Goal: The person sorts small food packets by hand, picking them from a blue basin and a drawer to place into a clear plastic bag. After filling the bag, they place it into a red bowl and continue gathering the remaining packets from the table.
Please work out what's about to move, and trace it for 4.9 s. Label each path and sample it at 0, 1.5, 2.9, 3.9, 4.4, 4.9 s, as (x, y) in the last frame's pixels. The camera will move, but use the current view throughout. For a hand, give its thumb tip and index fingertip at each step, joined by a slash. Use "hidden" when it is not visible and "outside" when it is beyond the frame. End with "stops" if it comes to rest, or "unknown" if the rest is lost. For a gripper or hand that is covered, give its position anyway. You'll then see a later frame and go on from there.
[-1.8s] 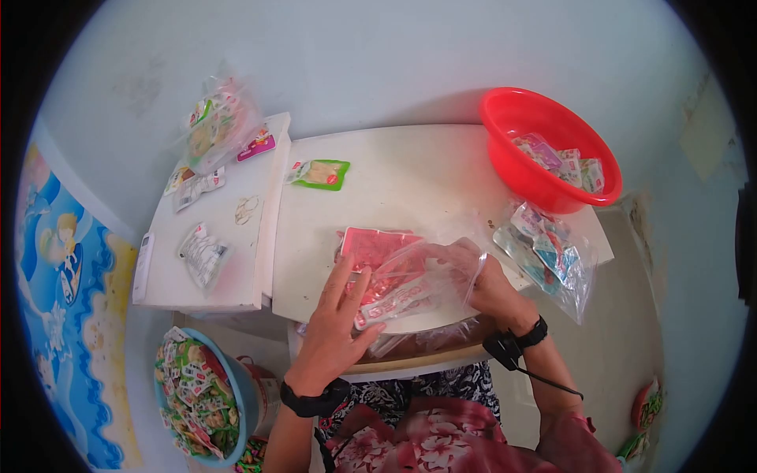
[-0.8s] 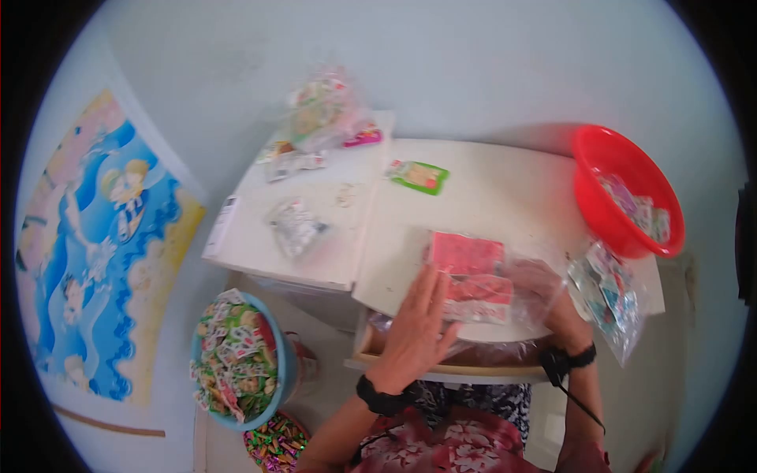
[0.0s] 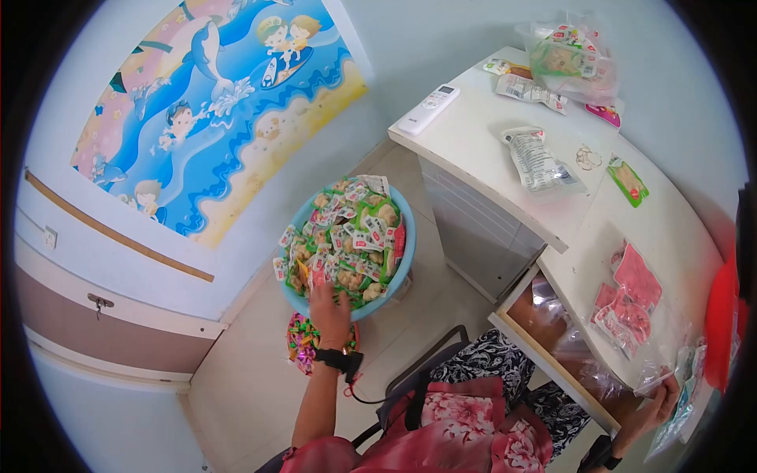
clear zip bag of red packets: (639, 317) (681, 345) (673, 335) (640, 325) (635, 320) (636, 319)
red snack packet: (319, 272) (621, 415) (677, 351) (641, 285) stops
left hand: (342, 292)/(337, 286) (619, 429)/(649, 397) (674, 374)/(677, 376) (609, 341)/(618, 337) (402, 293)/(400, 292) (317, 291)/(312, 288)
right hand: (664, 388)/(666, 374) (629, 432)/(635, 413) (686, 377)/(681, 374) (665, 371)/(669, 356) (668, 383)/(672, 371) (670, 382)/(674, 370)

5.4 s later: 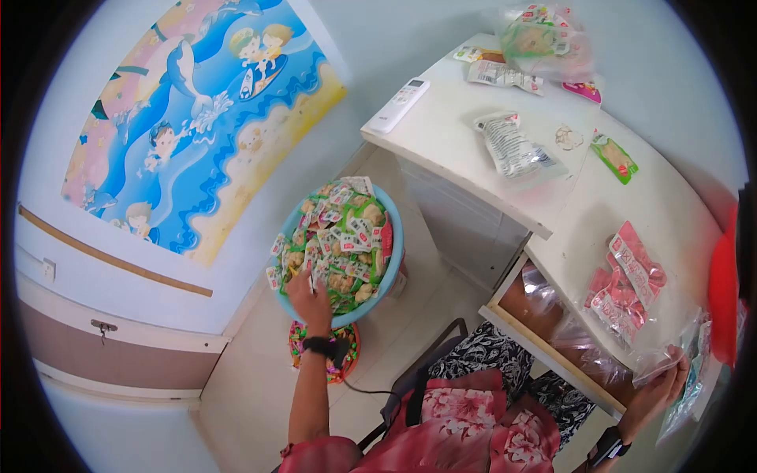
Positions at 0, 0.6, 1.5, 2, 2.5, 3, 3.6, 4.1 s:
red snack packet: (387, 239) (388, 226) (552, 367) (568, 429) (678, 401) (658, 356) (629, 309) (622, 305)
left hand: (322, 281)/(312, 269) (387, 227)/(382, 221) (552, 322)/(548, 333) (597, 412)/(602, 420) (637, 343)/(647, 327) (652, 374)/(673, 351) (669, 368)/(680, 363) (658, 380)/(674, 362)
right hand: (676, 362)/(677, 350) (674, 363)/(677, 355) (587, 384)/(582, 364) (599, 433)/(610, 413) (682, 419)/(683, 414) (666, 381)/(664, 374) (644, 357)/(637, 351) (631, 365)/(634, 355)

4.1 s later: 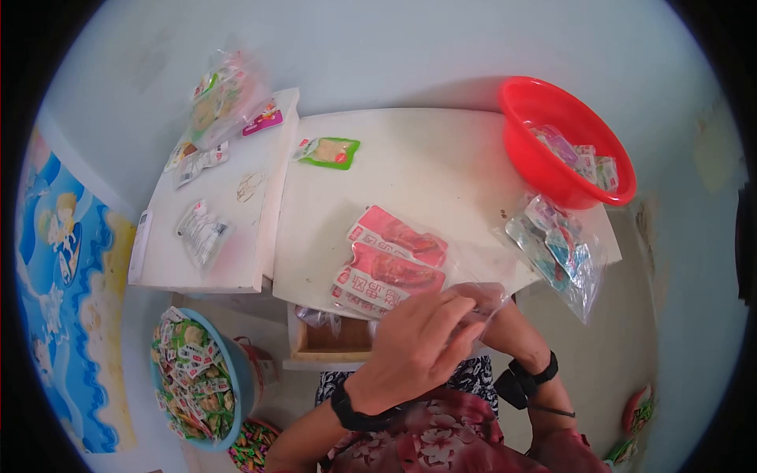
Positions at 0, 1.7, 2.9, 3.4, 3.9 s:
clear zip bag of red packets: (412, 267) (335, 204) (388, 225) (391, 233) (405, 237)
left hand: (469, 322)/(468, 295) (303, 228)/(298, 201) (409, 265)/(386, 215) (408, 287)/(391, 224) (417, 286)/(397, 221)
right hand: (446, 319)/(443, 307) (424, 193)/(420, 183) (486, 221)/(453, 207) (455, 249)/(453, 217) (426, 281)/(447, 230)

